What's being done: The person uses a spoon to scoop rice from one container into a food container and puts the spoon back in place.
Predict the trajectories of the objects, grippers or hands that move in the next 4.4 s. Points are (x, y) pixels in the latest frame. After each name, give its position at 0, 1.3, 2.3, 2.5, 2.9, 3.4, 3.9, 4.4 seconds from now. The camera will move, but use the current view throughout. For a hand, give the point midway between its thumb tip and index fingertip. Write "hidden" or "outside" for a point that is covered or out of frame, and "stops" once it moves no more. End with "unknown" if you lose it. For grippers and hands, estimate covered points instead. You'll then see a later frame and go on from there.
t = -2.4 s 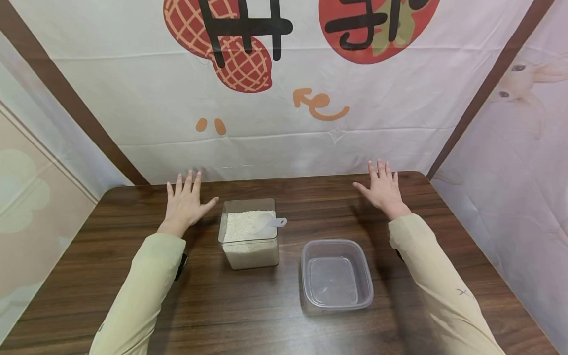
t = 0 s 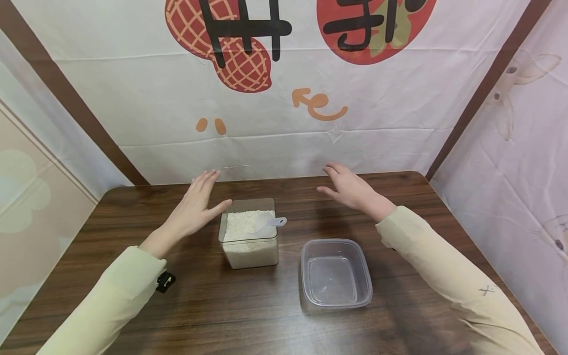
left hand: (215, 186) (229, 202) (231, 214) stops
right hand: (309, 179) (286, 185) (267, 203) (265, 208) (260, 218) (263, 223) (267, 224) (268, 215)

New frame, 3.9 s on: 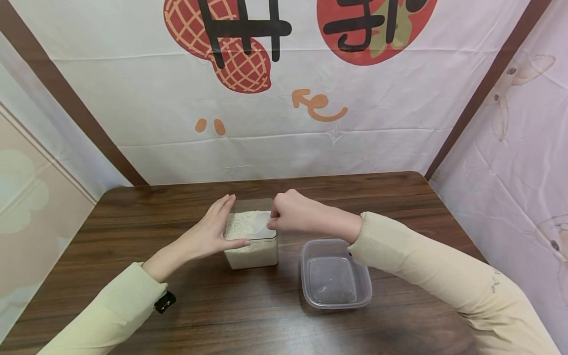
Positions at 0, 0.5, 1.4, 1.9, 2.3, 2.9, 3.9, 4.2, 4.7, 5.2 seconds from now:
translucent plastic scoop: (263, 224) (261, 219) (265, 211) (264, 209) (261, 211) (258, 213) (261, 213) (261, 213) (262, 213) (258, 216)
right hand: (265, 226) (266, 217) (269, 206) (267, 202) (259, 203) (257, 207) (260, 205) (262, 203) (262, 204) (254, 205)

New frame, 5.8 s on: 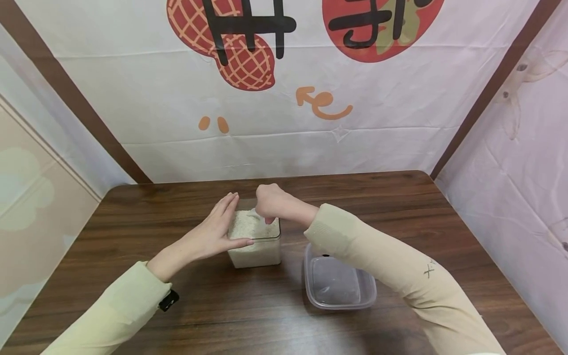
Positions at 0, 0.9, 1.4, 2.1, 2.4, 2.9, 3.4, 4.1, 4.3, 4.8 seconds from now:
translucent plastic scoop: (255, 218) (253, 220) (252, 222) (251, 219) (252, 218) (255, 216) (258, 213) (263, 213) (265, 212) (269, 208)
right hand: (250, 210) (250, 213) (254, 216) (252, 215) (254, 213) (260, 210) (263, 209) (273, 211) (274, 209) (279, 206)

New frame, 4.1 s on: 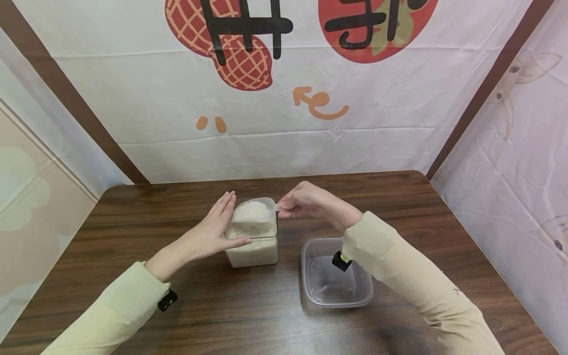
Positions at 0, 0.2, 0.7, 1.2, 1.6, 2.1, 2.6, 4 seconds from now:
translucent plastic scoop: (258, 210) (260, 209) (264, 205) (273, 206) (281, 205) (295, 209) (308, 213) (342, 233)
right hand: (268, 209) (269, 207) (274, 203) (285, 204) (295, 204) (308, 207) (322, 212) (354, 232)

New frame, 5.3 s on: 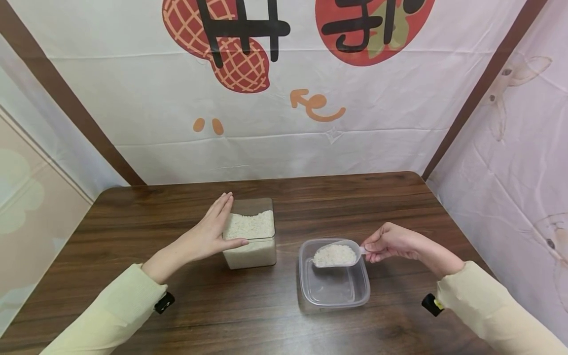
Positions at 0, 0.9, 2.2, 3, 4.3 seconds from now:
translucent plastic scoop: (341, 254) (344, 253) (345, 238) (331, 224) (300, 214)
right hand: (351, 251) (353, 248) (355, 235) (342, 221) (312, 211)

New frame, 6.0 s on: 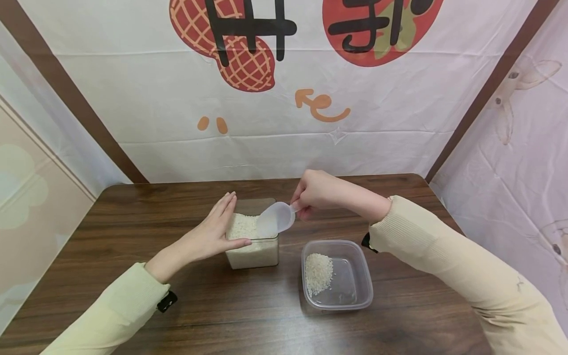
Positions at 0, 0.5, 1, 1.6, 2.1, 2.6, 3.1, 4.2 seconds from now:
translucent plastic scoop: (278, 218) (272, 219) (269, 220) (265, 223) (263, 224) (260, 225) stops
right hand: (281, 210) (277, 208) (278, 206) (268, 206) (266, 213) (264, 215) (261, 215) (256, 217)

